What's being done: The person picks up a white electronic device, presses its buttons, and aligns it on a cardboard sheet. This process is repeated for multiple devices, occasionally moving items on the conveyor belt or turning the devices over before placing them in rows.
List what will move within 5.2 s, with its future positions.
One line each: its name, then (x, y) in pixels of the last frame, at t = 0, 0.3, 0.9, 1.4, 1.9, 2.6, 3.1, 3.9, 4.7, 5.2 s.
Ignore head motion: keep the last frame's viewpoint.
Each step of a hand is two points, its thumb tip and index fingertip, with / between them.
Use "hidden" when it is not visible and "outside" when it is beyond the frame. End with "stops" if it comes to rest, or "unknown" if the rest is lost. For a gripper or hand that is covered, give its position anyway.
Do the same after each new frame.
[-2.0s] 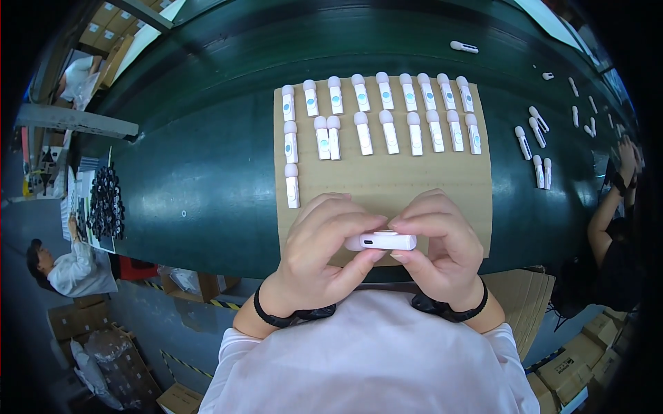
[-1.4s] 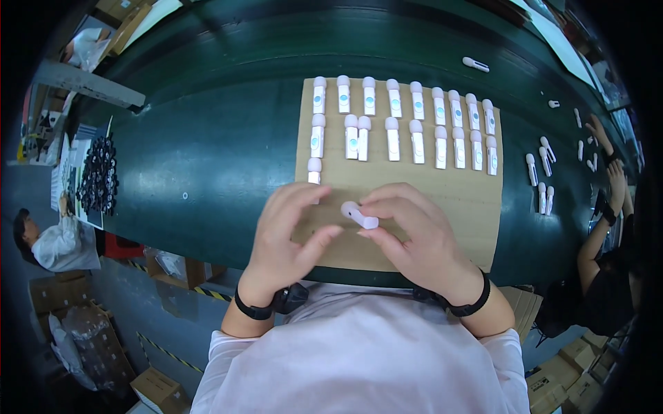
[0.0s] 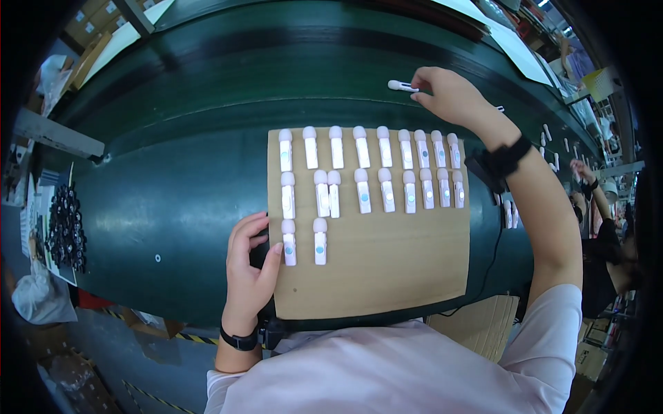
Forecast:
small white clip-on microphone: (403, 86) (397, 85) (363, 260) (347, 297) (369, 304) (384, 304) (381, 306) (380, 308) (375, 288) (349, 255)
left hand: (277, 246)/(266, 221) (268, 244)/(260, 221) (270, 288)/(254, 261) (330, 301)/(319, 297) (285, 371)/(281, 347) (369, 310)/(365, 290) (372, 310)/(364, 290) (370, 310)/(370, 294) (338, 290)/(336, 267) (271, 228)/(257, 201)
right hand: (417, 97)/(419, 88) (406, 89)/(405, 86) (358, 266)/(363, 248) (347, 305)/(353, 290) (363, 307)/(368, 295) (380, 303)/(383, 288) (380, 306)/(385, 292) (382, 306)/(386, 293) (375, 291)/(378, 278) (362, 278)/(355, 267)

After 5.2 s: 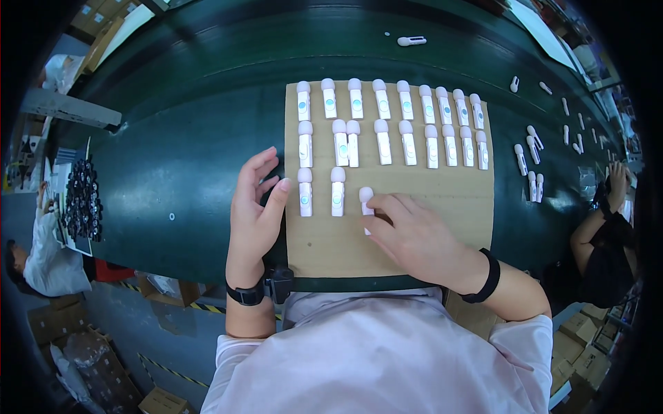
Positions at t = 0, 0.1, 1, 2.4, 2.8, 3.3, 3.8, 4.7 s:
small white clip-on microphone: (367, 209) (365, 198) stops
small white clip-on microphone: (411, 41) (411, 41) (379, 35) (443, 257) (434, 254) (424, 256) (422, 257) (401, 197)
left hand: (287, 180)/(273, 153) (290, 182)/(276, 152) (281, 186)/(270, 159) (397, 263)/(402, 241) (395, 264)/(394, 238) (396, 263)/(397, 240) (398, 264)/(400, 242) (298, 213)/(291, 200)
right hand: (380, 236)/(374, 224) (378, 226)/(372, 211) (395, 39)/(392, 31) (417, 264)/(422, 239) (416, 257)/(421, 240) (413, 260)/(423, 238) (414, 260)/(424, 241) (407, 220)/(407, 208)

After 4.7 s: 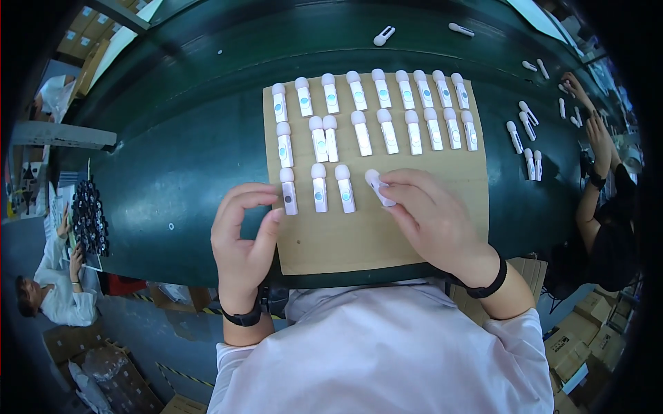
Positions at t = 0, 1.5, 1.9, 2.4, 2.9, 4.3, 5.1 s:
small white clip-on microphone: (384, 36) (384, 36) (331, 18) (322, 33) (365, 233) (370, 241) (384, 251)
small white clip-on microphone: (461, 29) (427, 23) (420, 23) (509, 133) (458, 231) (446, 234) (402, 255)
left hand: (280, 212)/(272, 201) (314, 41)/(303, 39) (313, 48)/(299, 43) (269, 113)/(267, 90) (346, 242)/(336, 214) (361, 249)/(361, 230) (384, 255)/(380, 220)
right hand: (392, 210)/(389, 198) (430, 33)/(425, 22) (417, 29)/(421, 24) (479, 149)/(479, 137) (434, 240)/(438, 222) (440, 241)/(449, 212) (395, 259)/(397, 221)

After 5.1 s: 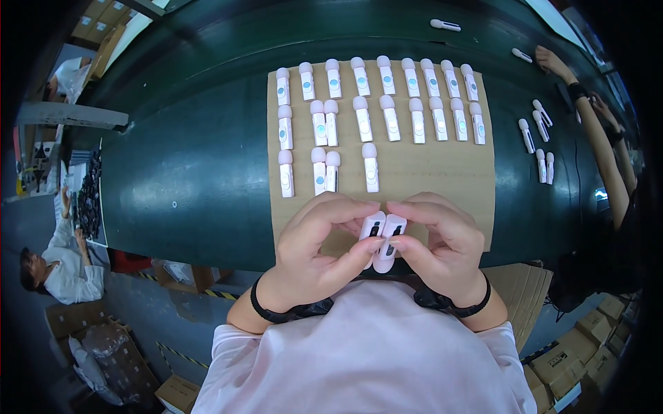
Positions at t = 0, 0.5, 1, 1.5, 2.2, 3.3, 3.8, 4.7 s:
small white clip-on microphone: (370, 236) (375, 230) (372, 235) (400, 218) (398, 174) (396, 165) stops
small white clip-on microphone: (390, 242) (397, 229) (395, 236) (437, 209) (425, 177) (423, 167) stops
small white clip-on microphone: (445, 25) (445, 25) (445, 25) (445, 25) (445, 25) (445, 25) (327, 12) (472, 235)
small white clip-on microphone: (522, 55) (522, 55) (522, 55) (522, 55) (522, 55) (522, 55) outside (474, 220)
left hand: (374, 242)/(371, 204) (379, 240)/(379, 210) (376, 243)/(379, 221) (391, 230)/(399, 209) (389, 216)/(397, 200) (271, 52)/(271, 47) (310, 30)/(305, 24) (312, 207)/(300, 177)
right hand: (386, 248)/(389, 208) (390, 238)/(394, 213) (384, 243)/(393, 222) (432, 217)/(436, 197) (432, 208)/(430, 199) (467, 44)/(464, 31) (447, 36)/(447, 28) (423, 224)/(428, 199)

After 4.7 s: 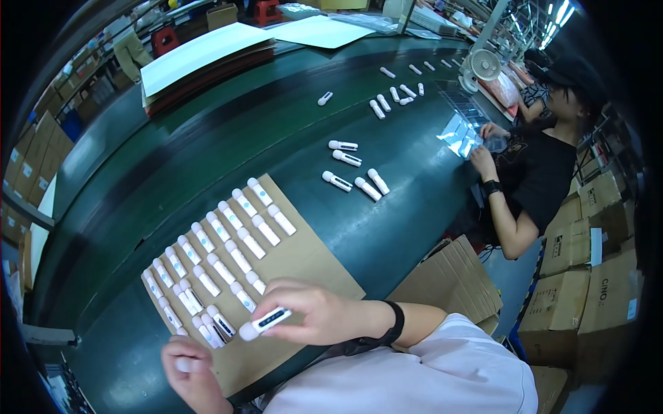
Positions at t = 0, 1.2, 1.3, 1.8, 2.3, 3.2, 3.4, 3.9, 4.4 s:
small white clip-on microphone: (186, 364) (230, 363) (230, 363) (237, 364) (212, 356) (248, 339) (250, 340) (253, 345) (252, 346)
small white clip-on microphone: (265, 323) (251, 336) (251, 337) (252, 344) (279, 273) (266, 282) stops
left hand: (198, 362)/(187, 347) (259, 346)/(248, 336) (259, 347)/(247, 335) (268, 352)/(247, 336) (235, 357)/(220, 340) (246, 352)/(239, 339) (249, 353)/(239, 339) (266, 355)/(248, 340) (264, 351)/(248, 338)
right hand: (269, 332)/(254, 318) (282, 332)/(270, 316) (285, 329)/(272, 316) (284, 333)/(271, 322) (307, 274)/(294, 267) (276, 343)/(256, 319) (274, 345)/(257, 326) stops

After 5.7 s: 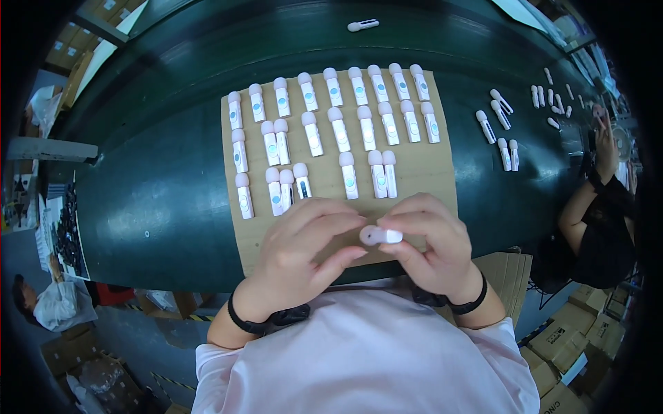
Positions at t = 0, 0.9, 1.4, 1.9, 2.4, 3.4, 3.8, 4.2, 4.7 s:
small white clip-on microphone: (381, 236) (414, 168) stops
small white clip-on microphone: (363, 25) (363, 25) (363, 25) (363, 25) (270, 5) (354, 248) (348, 244) stops
left hand: (352, 250)/(356, 227) (245, 234)/(239, 217) (207, 140)/(205, 127) (276, 39)/(269, 37) (267, 29)/(257, 26) (340, 269)/(332, 239) (341, 259)/(335, 232) (339, 257)/(333, 232) unknown
right hand: (382, 243)/(385, 223) (426, 194)/(421, 179) (453, 186)/(449, 166) (464, 191)/(465, 169) (458, 198)/(459, 174) (354, 259)/(354, 242) (358, 262)/(359, 233) (354, 258)/(355, 233) (357, 253)/(358, 229)

